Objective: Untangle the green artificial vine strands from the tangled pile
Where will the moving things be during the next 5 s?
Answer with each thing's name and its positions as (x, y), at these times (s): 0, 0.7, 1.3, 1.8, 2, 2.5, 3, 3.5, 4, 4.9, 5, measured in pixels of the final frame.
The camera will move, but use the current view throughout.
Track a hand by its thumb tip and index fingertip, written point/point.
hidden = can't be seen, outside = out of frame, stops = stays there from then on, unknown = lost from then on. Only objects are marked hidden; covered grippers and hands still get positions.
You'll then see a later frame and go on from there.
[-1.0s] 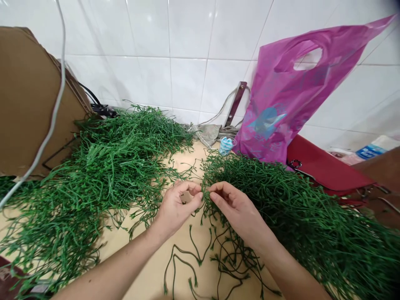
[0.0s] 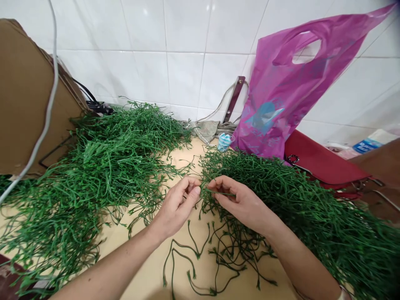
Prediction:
green artificial vine sprig: (206, 197) (208, 200) (199, 217) (193, 183) (200, 193) (205, 194) (204, 195) (199, 200) (207, 198) (201, 198) (200, 199)
left hand: (199, 188)/(201, 190) (206, 203)/(208, 204) (199, 212)/(194, 215) (197, 187)/(190, 199) (203, 192)/(191, 204) (201, 191)/(204, 194) (199, 193)/(198, 198) (205, 195)/(200, 196) (205, 196)/(203, 199) (204, 190)/(199, 197) (203, 190)/(198, 200)
right hand: (214, 193)/(209, 190) (209, 199)/(202, 203) (211, 208)/(218, 225) (232, 181)/(222, 175) (216, 189)/(207, 184) (211, 191)/(209, 198) (206, 194)/(205, 196) (201, 194)/(200, 206) (208, 206)/(206, 206) (199, 195)/(205, 197) (197, 197)/(202, 200)

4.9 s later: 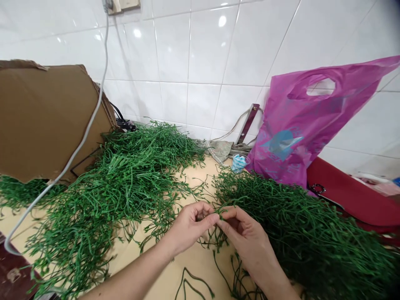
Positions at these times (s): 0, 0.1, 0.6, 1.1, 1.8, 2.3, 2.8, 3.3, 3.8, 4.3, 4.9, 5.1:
green artificial vine sprig: (218, 223) (217, 225) (213, 215) (219, 223) (214, 237) (203, 215) (213, 212) (212, 215) (214, 215) (214, 217) (207, 214) (209, 216)
left hand: (222, 214)/(215, 221) (222, 215)/(215, 224) (214, 210)/(208, 218) (218, 218)/(211, 224) (215, 231)/(217, 233) (206, 197)/(206, 202) (217, 206)/(214, 212) (217, 208)/(208, 214) (219, 216)/(215, 216) (220, 215)/(220, 218) (210, 200)/(209, 203) (212, 202)/(210, 207)
right hand: (216, 219)/(222, 223) (214, 222)/(220, 225) (231, 242)/(218, 205) (221, 221)/(223, 225) (222, 235)/(229, 258) (240, 210)/(233, 221) (225, 214)/(218, 209) (227, 212)/(223, 203) (221, 216)/(219, 214) (224, 220)/(217, 220) (229, 220)/(228, 228) (240, 209)/(233, 196)

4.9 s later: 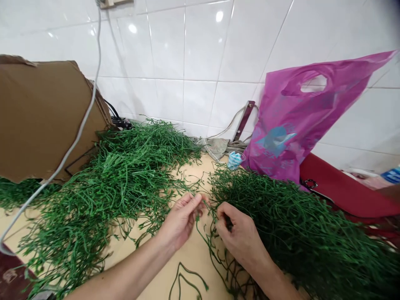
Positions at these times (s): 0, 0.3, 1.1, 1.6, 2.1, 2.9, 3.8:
green artificial vine sprig: (201, 210) (203, 212) (203, 209) (206, 214) (205, 214) (195, 235) (167, 249)
left hand: (204, 196)/(204, 200) (206, 199)/(204, 203) (206, 199)/(212, 206) (211, 204)/(219, 208) (210, 203)/(219, 206) (202, 192)/(198, 208) (171, 188)/(172, 215)
right hand: (223, 215)/(222, 223) (233, 204)/(226, 192) (207, 213)/(202, 206) (210, 215)/(201, 203) (208, 218)/(199, 206) (209, 231)/(202, 237) (226, 264)/(212, 262)

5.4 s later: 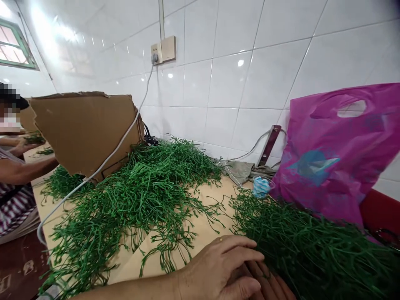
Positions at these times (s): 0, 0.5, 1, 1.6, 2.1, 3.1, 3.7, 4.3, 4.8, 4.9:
tangled green artificial vine bunch: hidden hidden (171, 136) (253, 156) (248, 166) (240, 160) (257, 168) (232, 172) (250, 185) (249, 187)
left hand: (263, 297)/(266, 259) (152, 172)/(142, 158) (164, 117)/(169, 118) (240, 134)/(250, 128) (218, 147)/(230, 155) (219, 142)/(229, 155) (258, 167)/(256, 175) (249, 144)/(240, 162) (264, 161)/(264, 161) (266, 165)/(262, 168)

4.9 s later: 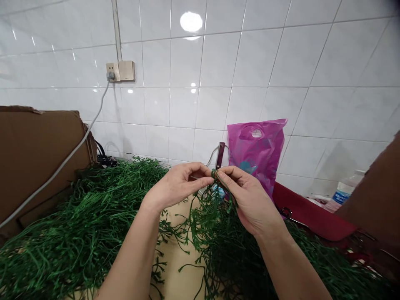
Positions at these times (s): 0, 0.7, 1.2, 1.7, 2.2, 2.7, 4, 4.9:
tangled green artificial vine bunch: (206, 202) (196, 205) (198, 207) (203, 209) (189, 210) (198, 204) (199, 214) (204, 212)
left hand: (215, 181)/(214, 182) (212, 174)/(211, 188) (216, 184)/(212, 185) (216, 182)/(214, 187) (207, 170)/(204, 180) (213, 178)/(212, 187) (215, 188)/(211, 195) (217, 194)/(218, 196)
right hand: (215, 172)/(214, 176) (214, 177)/(211, 177) (214, 177)/(214, 180) (223, 183)/(219, 183) (241, 184)/(237, 186) (211, 180)/(209, 181) (222, 193)/(219, 196) (220, 193)/(223, 207)

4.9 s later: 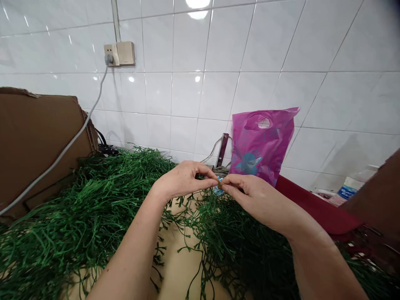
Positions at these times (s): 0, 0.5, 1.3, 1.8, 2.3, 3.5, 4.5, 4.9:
tangled green artificial vine bunch: (205, 202) (195, 203) (198, 188) (207, 192) (210, 195) (212, 186) (210, 190) (210, 188)
left hand: (218, 184)/(219, 186) (216, 174)/(200, 186) (214, 166)/(211, 169) (212, 171)/(214, 168) (217, 178)/(216, 169) (209, 178)/(214, 181) (211, 176)/(213, 176) (219, 178)/(212, 181)
right hand: (222, 183)/(224, 197) (222, 177)/(221, 190) (214, 170)/(210, 169) (217, 171)/(211, 176) (219, 172)/(215, 176) (225, 180)/(227, 186) (221, 175)/(214, 174) (217, 179)/(216, 182)

